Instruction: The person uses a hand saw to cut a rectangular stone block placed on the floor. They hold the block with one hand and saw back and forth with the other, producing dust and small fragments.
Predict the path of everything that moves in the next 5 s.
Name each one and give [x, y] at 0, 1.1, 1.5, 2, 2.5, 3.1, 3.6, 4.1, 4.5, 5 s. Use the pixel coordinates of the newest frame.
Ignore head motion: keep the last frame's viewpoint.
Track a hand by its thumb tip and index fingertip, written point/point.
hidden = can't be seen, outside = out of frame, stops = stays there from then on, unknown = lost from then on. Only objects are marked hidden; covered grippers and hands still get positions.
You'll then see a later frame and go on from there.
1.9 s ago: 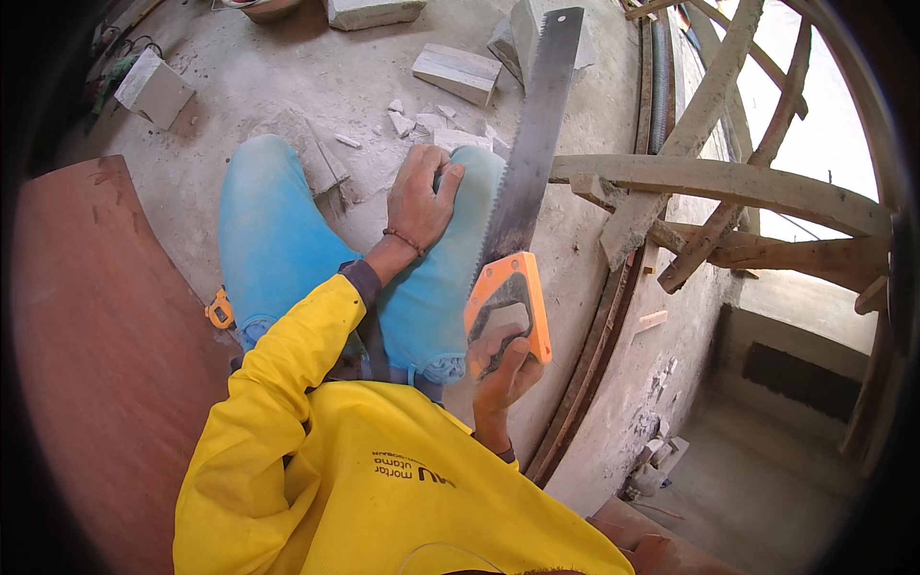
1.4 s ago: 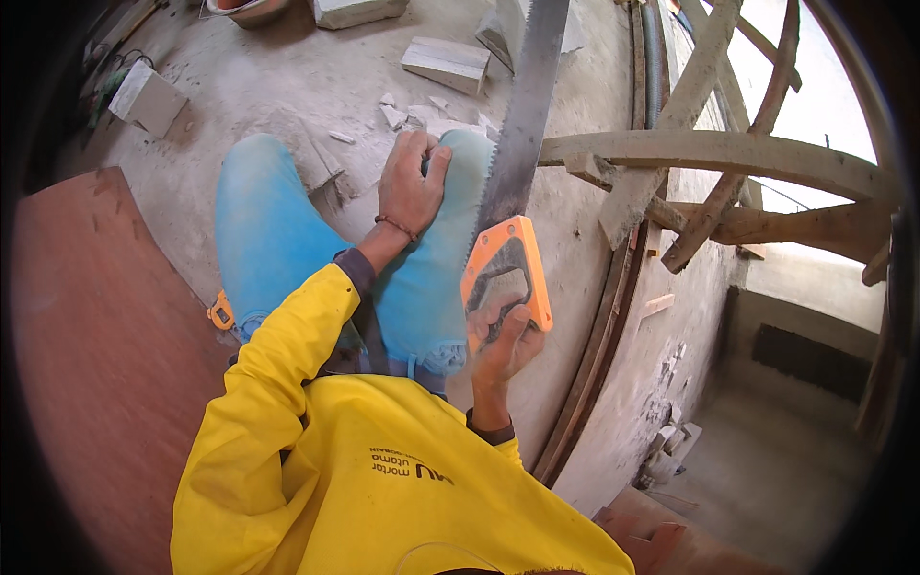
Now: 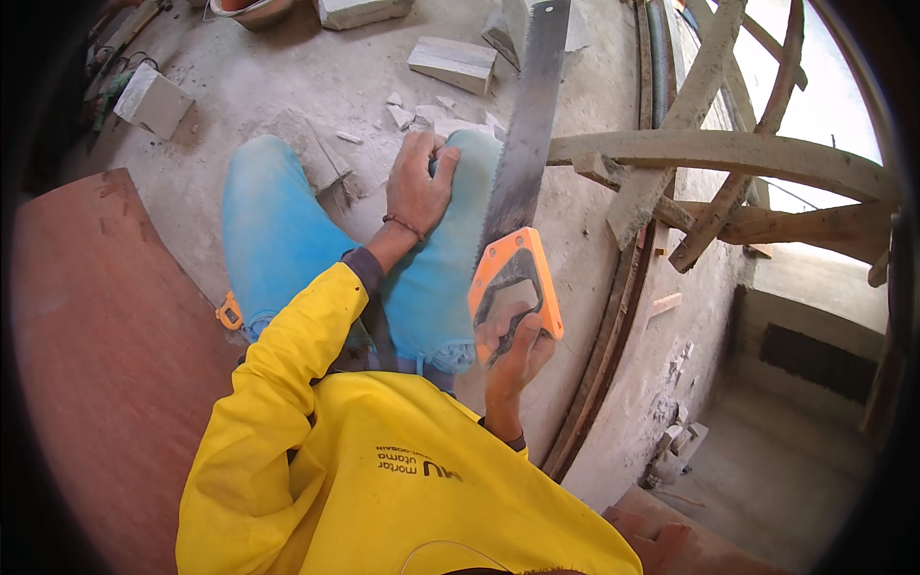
hand saw with orange handle: [520, 187] [536, 156] [539, 128] [528, 171] [531, 141] [538, 141] [549, 105] [544, 113] [536, 155] [547, 110]
right hand: [536, 318]/[514, 315] [566, 277]/[550, 248] [566, 242]/[543, 224] [562, 287]/[547, 258] [568, 248]/[547, 225] [568, 251]/[553, 224] [580, 204]/[546, 230] [577, 217]/[557, 207] [564, 270]/[536, 266] [576, 212]/[546, 234]

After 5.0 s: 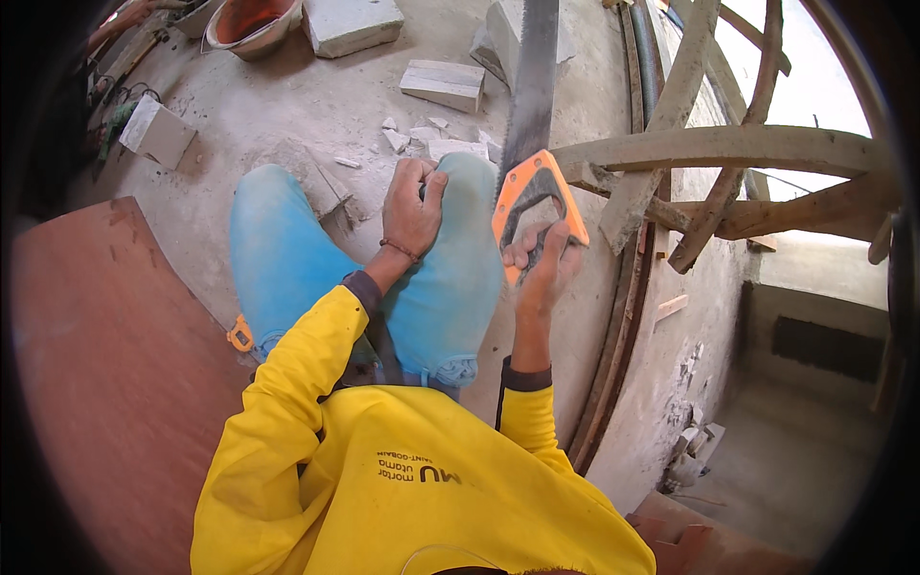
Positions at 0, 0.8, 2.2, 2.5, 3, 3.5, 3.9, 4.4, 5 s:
hand saw with orange handle: [528, 125] [528, 143] [513, 191] [514, 213] [532, 146] [528, 152] [533, 146] [536, 161] [528, 162]
right hand: [563, 222]/[535, 245] [560, 248]/[544, 221] [546, 313]/[527, 301] [545, 337]/[523, 325] [553, 256]/[524, 267] [551, 260]/[521, 269] [550, 254]/[520, 258] [551, 270]/[518, 270] [564, 261]/[535, 262]

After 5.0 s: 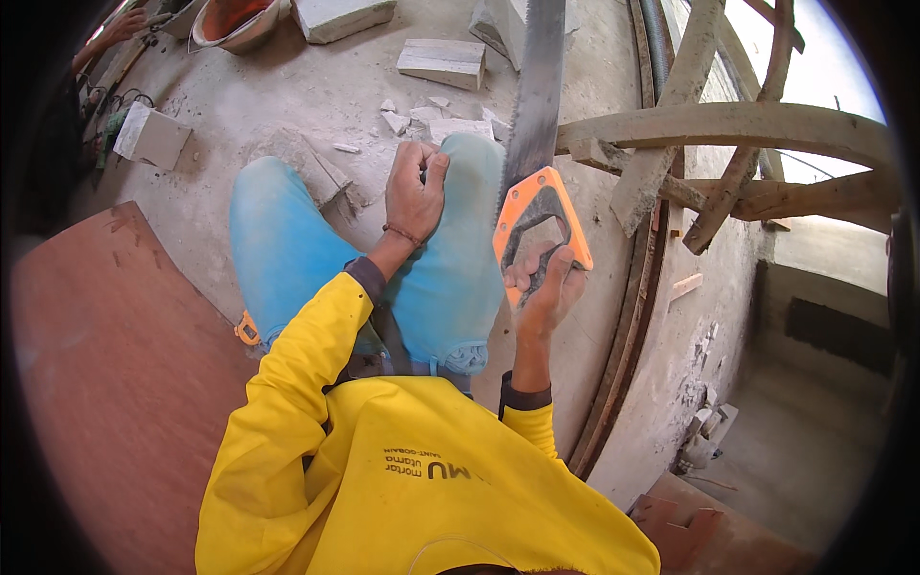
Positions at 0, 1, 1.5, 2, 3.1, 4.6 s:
hand saw with orange handle: [532, 139] [535, 124] [534, 140] [526, 168] [516, 192] [543, 93]
right hand: [573, 246]/[543, 247] [566, 237]/[535, 246] [570, 249]/[550, 231] [552, 299]/[526, 297] [550, 330]/[530, 314] [583, 191]/[553, 187]

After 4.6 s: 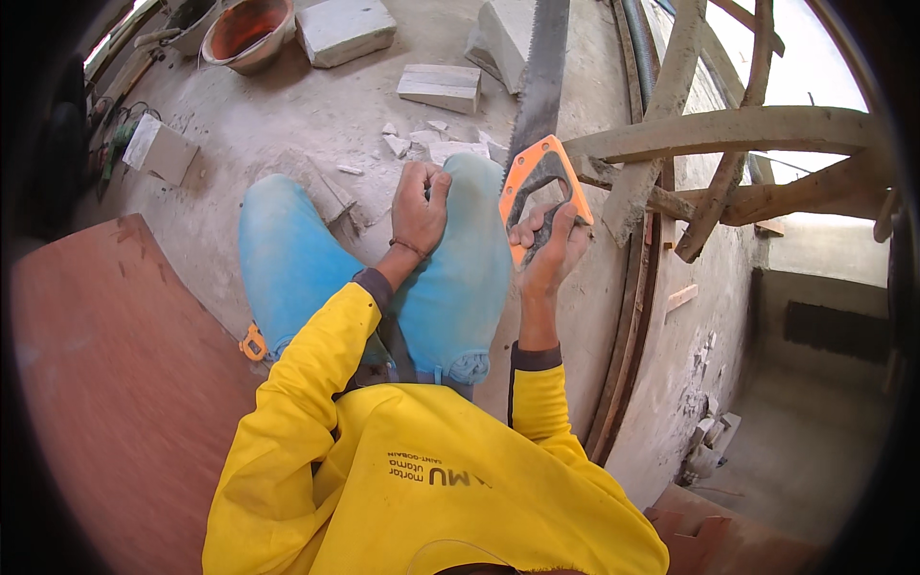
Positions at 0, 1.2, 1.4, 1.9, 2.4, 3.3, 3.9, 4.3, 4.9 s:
hand saw with orange handle: [536, 115] [579, 192] [557, 197] [526, 188] [530, 193] [515, 183] [241, 243] [248, 250] [243, 239]
left hand: [446, 174]/[437, 177] [476, 205]/[441, 169] [488, 232]/[452, 163] [470, 167]/[439, 142] [454, 219]/[416, 166] [264, 256]/[256, 237] [202, 255]/[212, 232] [209, 286]/[227, 256] [204, 289]/[237, 300]
right hand: [575, 204]/[547, 202] [577, 315]/[554, 309] [554, 311]/[536, 311] [510, 290]/[513, 270] [507, 293]/[511, 272] [494, 298]/[504, 268] [250, 358]/[263, 285] [238, 383]/[251, 307] [233, 359]/[238, 289]

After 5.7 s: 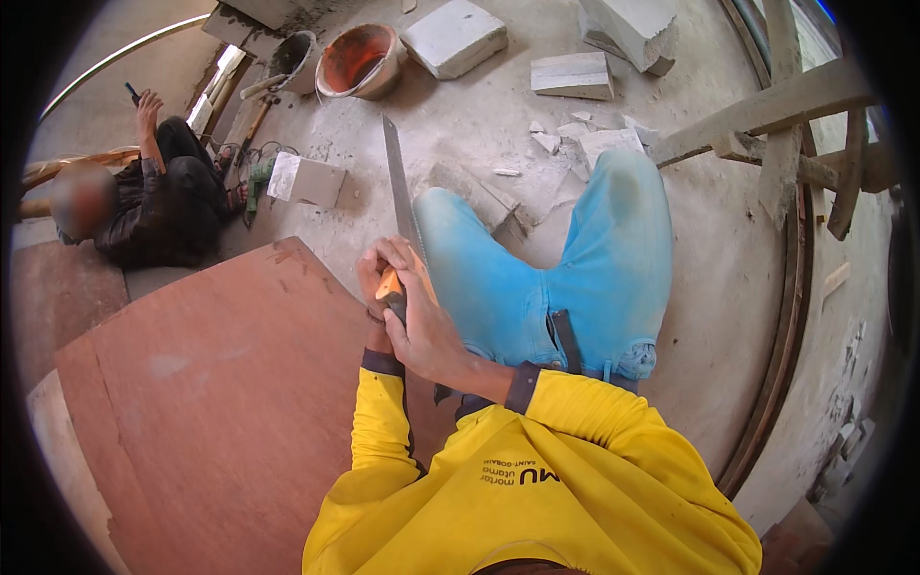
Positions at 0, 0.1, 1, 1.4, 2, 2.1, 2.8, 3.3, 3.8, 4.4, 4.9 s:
hand saw with orange handle: [405, 224] [407, 222] [392, 180] [394, 187] [406, 222] [410, 228] [517, 182] [544, 183] [552, 193] [564, 187] [565, 188]
left hand: [366, 251]/[397, 269] [364, 248]/[394, 266] [347, 185]/[379, 199] [347, 194]/[378, 208] [360, 248]/[395, 263] [365, 259]/[400, 274] [419, 262]/[412, 239] [407, 224]/[404, 207] [401, 186]/[400, 187] unknown
right hand: [394, 318]/[401, 262] [391, 314]/[400, 258] [374, 242]/[386, 199] [378, 248]/[386, 211] [397, 310]/[404, 255] [402, 323]/[408, 266] [520, 243]/[532, 193] [533, 248]/[551, 205] [542, 243]/[564, 204] stops

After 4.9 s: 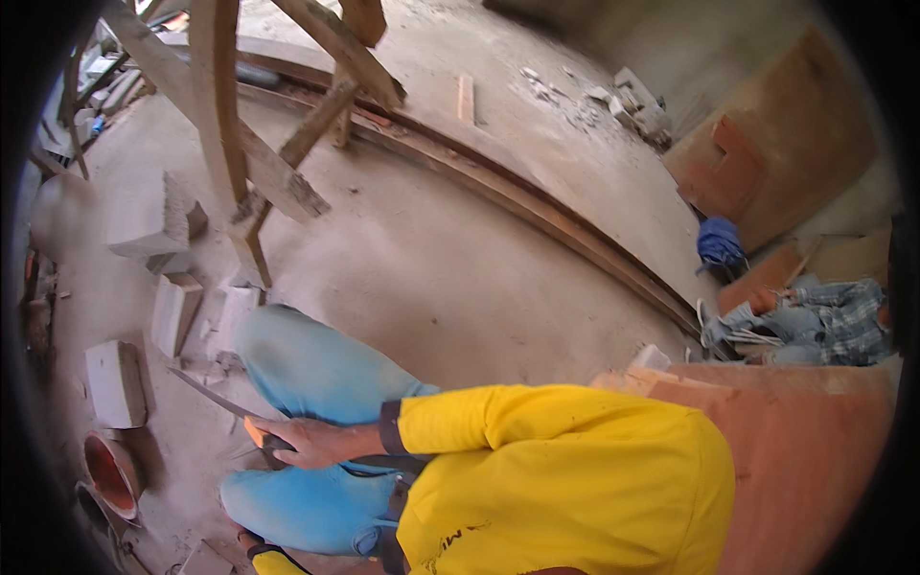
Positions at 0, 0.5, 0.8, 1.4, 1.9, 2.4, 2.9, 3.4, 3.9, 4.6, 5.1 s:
rough grey stone block: [235, 486] [235, 486] [235, 486] [235, 486] [235, 486] [235, 486] [235, 486] [239, 489] [176, 552] [189, 564] [206, 541]
right hand: [282, 454]/[255, 415] [280, 450]/[259, 415] [286, 451]/[263, 416] [287, 436]/[266, 405] [290, 429]/[268, 404] [290, 428]/[270, 403] [290, 425]/[271, 403] [291, 433]/[277, 407] [291, 430]/[285, 413] [280, 430]/[290, 427] [286, 425]/[296, 417]

